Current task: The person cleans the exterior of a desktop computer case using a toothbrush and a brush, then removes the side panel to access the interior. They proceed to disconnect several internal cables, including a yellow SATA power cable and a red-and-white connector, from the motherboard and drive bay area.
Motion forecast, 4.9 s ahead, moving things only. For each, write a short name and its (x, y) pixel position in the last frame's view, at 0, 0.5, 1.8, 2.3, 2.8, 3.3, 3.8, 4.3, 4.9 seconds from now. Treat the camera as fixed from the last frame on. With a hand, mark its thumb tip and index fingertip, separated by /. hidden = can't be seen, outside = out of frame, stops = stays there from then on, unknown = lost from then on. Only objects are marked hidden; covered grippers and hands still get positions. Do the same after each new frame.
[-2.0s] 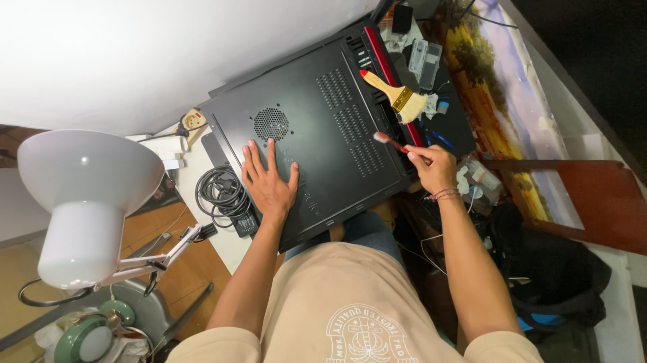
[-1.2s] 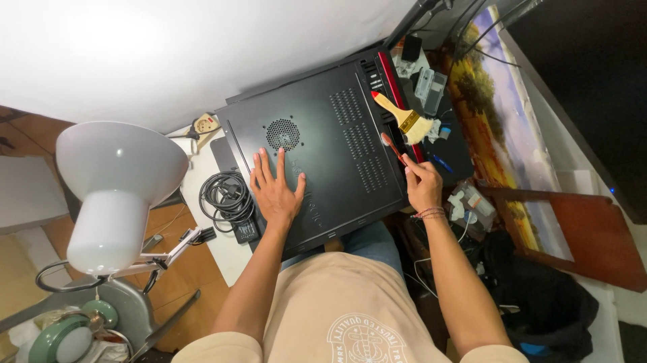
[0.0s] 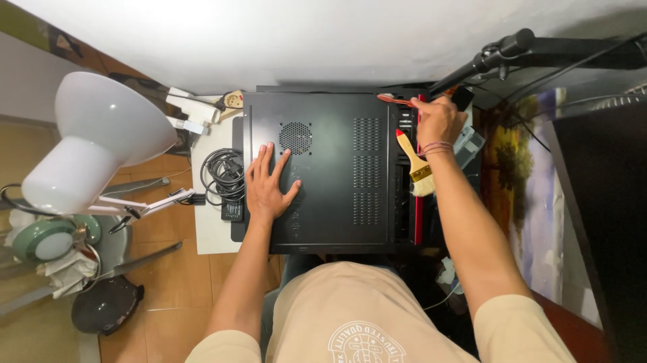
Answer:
red toothbrush: (403, 102) (341, 95) (430, 112) (414, 128) (412, 129) stops
wooden paintbrush with red tip: (417, 164) (417, 164) (417, 164) (417, 164) (417, 164) (413, 160) (378, 183) (385, 207) (397, 232)
right hand: (420, 107)/(412, 103) (357, 96)/(348, 94) (443, 128)/(439, 116) (421, 142)/(419, 129) (407, 159)/(417, 152) (408, 165)/(422, 159) (371, 181)/(374, 177) (395, 200)/(398, 197) (402, 226)/(405, 224)

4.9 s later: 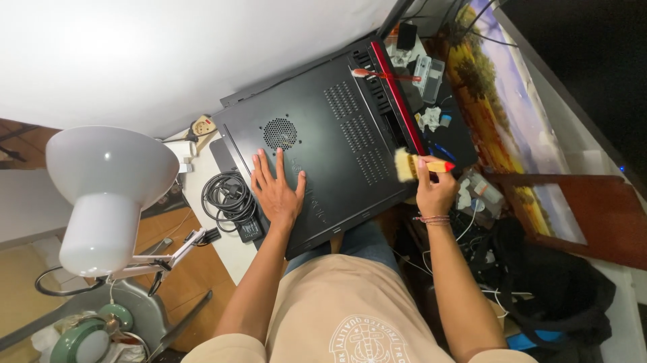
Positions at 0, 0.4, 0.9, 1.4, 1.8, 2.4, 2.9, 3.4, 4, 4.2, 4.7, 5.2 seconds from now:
wooden paintbrush with red tip: (421, 165) (411, 181) (403, 162) (396, 138) (408, 138) (413, 143) (372, 200) (289, 242) (386, 168) (394, 155) (363, 137) (369, 122)
left hand: (302, 172)/(277, 149) (302, 174)/(277, 150) (302, 174)/(278, 151) (303, 176)/(279, 153) (303, 175)/(280, 153) (302, 182)/(269, 159) (270, 195)/(257, 191) (268, 196)/(260, 187) (263, 195)/(255, 182) (261, 198)/(240, 182) (313, 181)/(288, 157) (315, 181)/(291, 157)
right hand: (421, 159)/(422, 158) (417, 173)/(417, 171) (402, 153)/(404, 154) (396, 137)/(398, 133) (404, 129)/(408, 127) (401, 141)/(402, 139) (368, 202)/(370, 193) (291, 235)/(285, 233) (392, 157)/(390, 149) (393, 147)/(394, 141) (358, 137)/(354, 135) (364, 120)/(364, 120)

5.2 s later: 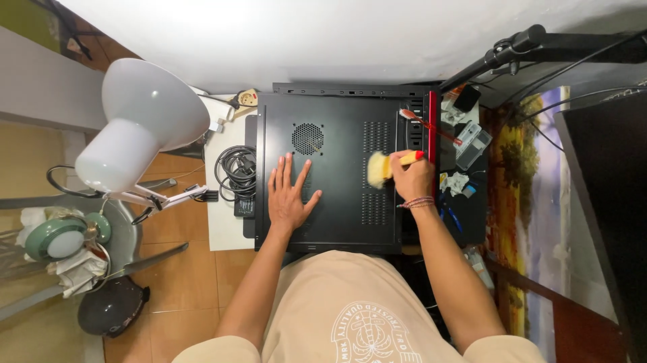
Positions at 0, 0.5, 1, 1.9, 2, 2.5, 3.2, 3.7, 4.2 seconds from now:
wooden paintbrush with red tip: (392, 162) (401, 152) (383, 164) (395, 170) (411, 166) (378, 187) (390, 161) (394, 134) (396, 119)
right hand: (390, 158)/(390, 157) (405, 147)/(407, 138) (377, 163)/(378, 154) (390, 166)/(391, 159) (407, 161)/(410, 155) (382, 184)/(380, 174) (389, 157)/(390, 155) (400, 126)/(400, 124) (390, 112)/(394, 117)

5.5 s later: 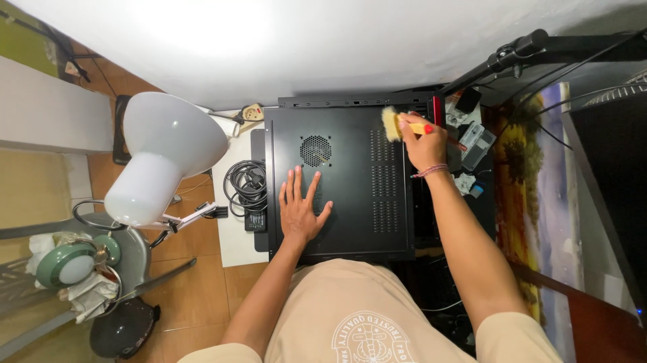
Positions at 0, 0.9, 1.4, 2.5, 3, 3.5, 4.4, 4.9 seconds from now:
red toothbrush: (449, 139) (449, 139) (449, 139) (449, 139) (449, 139) (449, 139) (471, 162) (468, 154)
wooden paintbrush with red tip: (405, 126) (306, 122) (343, 127) (405, 187) (411, 216) (447, 221) (487, 149) (460, 162)
black computer side panel: (339, 182) (339, 182) (339, 182) (329, 182) (328, 181) (331, 176) (345, 168) (373, 167)
left hand: (330, 202)/(317, 172) (330, 201)/(316, 170) (327, 201)/(315, 172) (323, 201)/(311, 172) (323, 200)/(311, 171) (325, 197)/(312, 168) (331, 191)/(318, 163) (419, 218)/(421, 179)
right hand: (405, 121)/(405, 116) (302, 128)/(299, 117) (339, 134)/(333, 123) (402, 193)/(399, 181) (406, 224)/(406, 219) (450, 199)/(440, 200) (478, 138)/(485, 138) (450, 157)/(457, 150)

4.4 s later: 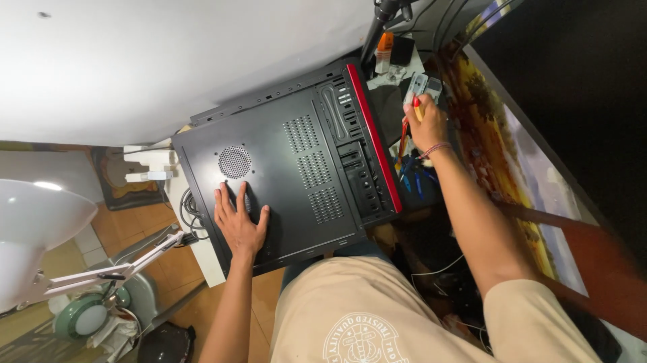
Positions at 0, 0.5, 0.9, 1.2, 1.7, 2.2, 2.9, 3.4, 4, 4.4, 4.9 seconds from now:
wooden paintbrush with red tip: (418, 114) (409, 129) (400, 144) stops
black computer side panel: (267, 182) (285, 176) (285, 176) (280, 190) (276, 195) (263, 182) (200, 112) (198, 78) (223, 82) (228, 76) (229, 68)
left hand: (266, 206)/(242, 183) (362, 209)/(350, 170) (343, 199)/(326, 169) (257, 202)/(222, 191) (220, 215)/(212, 214) (194, 197)/(181, 183) (155, 133)/(142, 93) (162, 87)/(193, 51) (202, 61)/(216, 44) (189, 91)/(188, 63) (153, 115)/(145, 111)
right hand: (406, 104)/(414, 102) (396, 127)/(403, 117) (401, 124)/(405, 119) (343, 172)/(343, 157) (330, 170)/(347, 147) (341, 154)/(364, 135) (312, 63)/outside (297, 18)/outside (293, 40)/(298, 23) (298, 39)/(305, 27) (302, 37)/(308, 10)

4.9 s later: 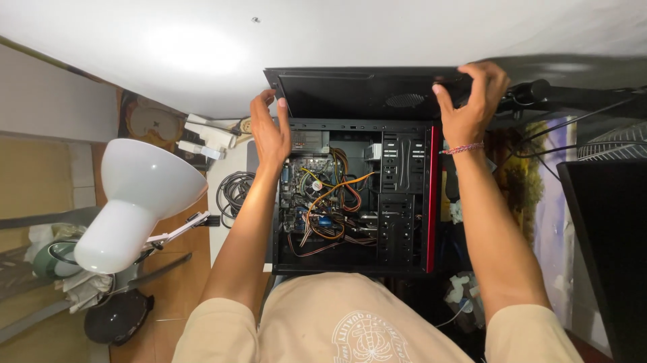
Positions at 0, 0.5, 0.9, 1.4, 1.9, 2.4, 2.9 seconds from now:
red-and-white connector wires: (321, 249) (321, 249) (321, 249) (321, 249) (321, 249) (340, 252) (333, 255)
left hand: (281, 100)/(271, 92) (272, 95)/(274, 93) (263, 90)/(266, 99) (264, 91)/(264, 104) (312, 194)/(313, 191) (342, 250)/(344, 245) (335, 260)/(337, 249)
right hand: (432, 92)/(454, 76) (457, 98)/(462, 94) (470, 92)/(464, 102) (459, 83)/(454, 102) (395, 193)/(396, 193) (347, 248)/(351, 250) (342, 249)/(350, 253)

